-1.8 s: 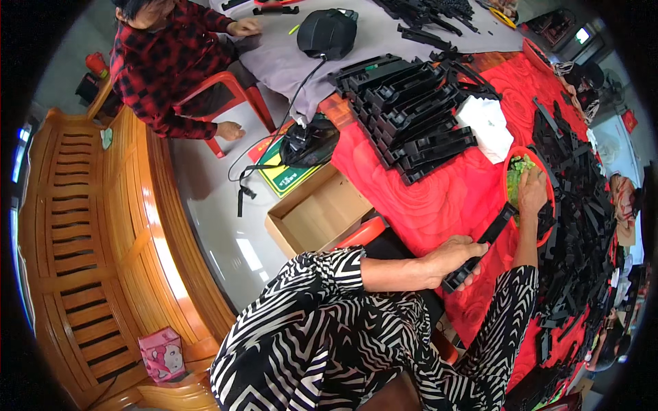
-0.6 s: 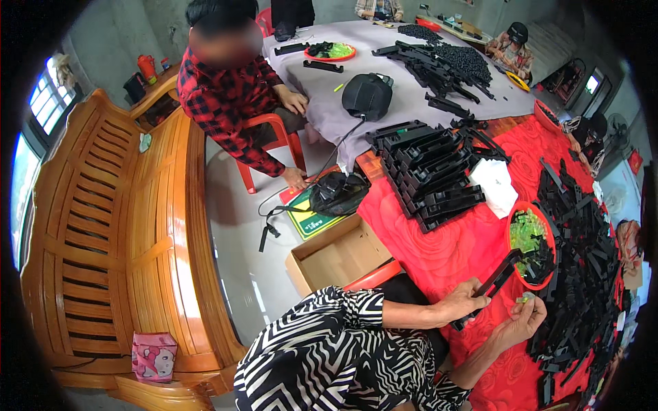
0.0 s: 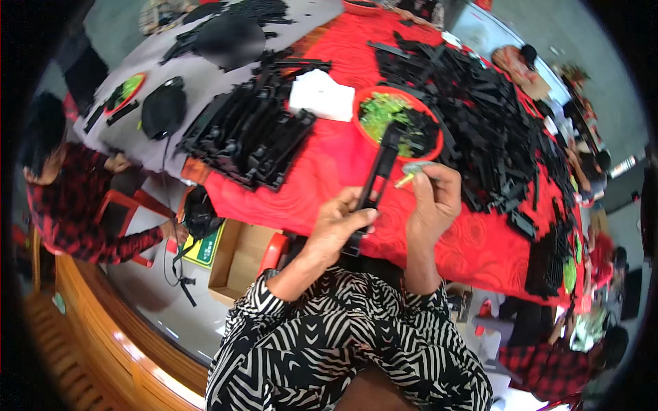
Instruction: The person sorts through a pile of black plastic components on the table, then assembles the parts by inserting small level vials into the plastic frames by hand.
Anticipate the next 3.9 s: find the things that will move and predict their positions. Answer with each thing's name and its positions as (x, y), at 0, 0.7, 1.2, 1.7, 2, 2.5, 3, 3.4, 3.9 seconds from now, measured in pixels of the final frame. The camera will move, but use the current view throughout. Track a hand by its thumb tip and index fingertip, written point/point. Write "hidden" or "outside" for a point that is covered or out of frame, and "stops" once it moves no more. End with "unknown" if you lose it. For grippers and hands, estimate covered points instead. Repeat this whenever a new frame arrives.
long black plastic level frame: (374, 188) (376, 193) (378, 195) (385, 199) (385, 202) (396, 209) (410, 226) (407, 228) (402, 228)
small yellow-green level vial: (404, 181) (380, 195) (381, 203) hidden hidden hidden hidden hidden hidden
left hand: (374, 212)/(376, 197) (380, 222)/(378, 202) (382, 225)/(381, 205) (390, 222)/(389, 208) (388, 224)/(386, 218) (390, 226)/(386, 219) (398, 241)/(391, 234) (399, 239)/(388, 234) (393, 238)/(388, 233)
right hand: (419, 174)/(429, 170) (388, 191)/(394, 187) (391, 194)/(395, 189) (398, 199)/(399, 191) (398, 206)/(396, 200) (418, 205)/(422, 192) (448, 192)/(436, 184) (444, 202)/(439, 190) (427, 211)/(428, 197)

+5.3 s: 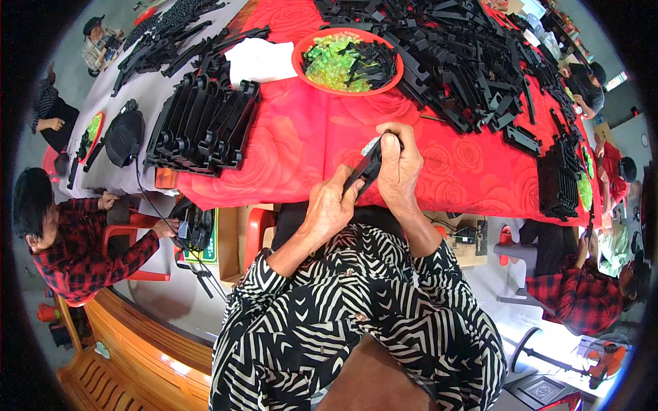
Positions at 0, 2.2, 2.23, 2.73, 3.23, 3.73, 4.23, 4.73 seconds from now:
long black plastic level frame: (364, 172) (377, 178) (377, 178) (371, 179) (370, 173) (349, 161) (330, 152) (333, 145)
small yellow-green level vial: hidden hidden hidden hidden hidden (351, 159) (331, 150) (334, 145)
left hand: (359, 182)/(352, 179) (359, 192)/(360, 181) (359, 192)/(360, 181) (361, 194)/(359, 183) (361, 189)/(355, 183) (348, 171)/(349, 172) (331, 161)/(330, 160) (335, 161)/(333, 153)
right hand: (386, 134)/(383, 129) (412, 152)/(423, 133) (411, 152)/(423, 133) (391, 155)/(403, 138) (389, 139)/(395, 129) (387, 86)/(384, 86) (359, 77)/(352, 75) (366, 83)/(365, 79)

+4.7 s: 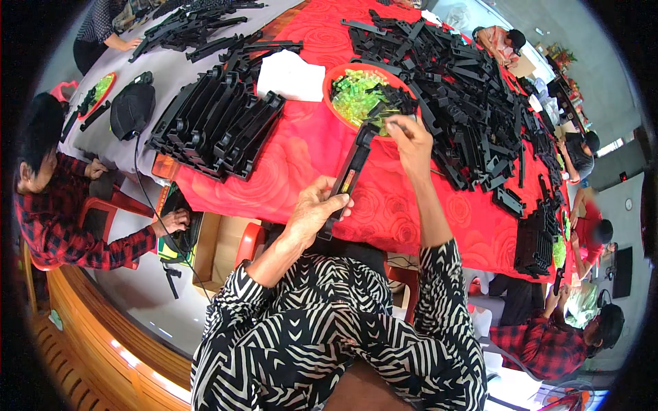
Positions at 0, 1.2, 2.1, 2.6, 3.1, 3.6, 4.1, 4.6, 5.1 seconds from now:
long black plastic level frame: (347, 180) (324, 178) (357, 183) (352, 183) (350, 177) (349, 175) stops
small yellow-green level vial: (349, 180) (327, 176) (358, 184) (355, 183) (353, 175) hidden hidden hidden hidden
small black plastic clip: (390, 121) (354, 196) (388, 187) (362, 187) hidden hidden hidden hidden hidden
left hand: (346, 195)/(345, 188) (342, 194)/(331, 185) (353, 198)/(352, 196) (349, 195)/(350, 195) stops
right hand: (388, 128)/(388, 124) (350, 201)/(345, 190) (399, 178)/(395, 170) (371, 175)/(373, 169) (368, 167)/(373, 165) (361, 167)/(366, 164) (356, 173)/(361, 171) stops

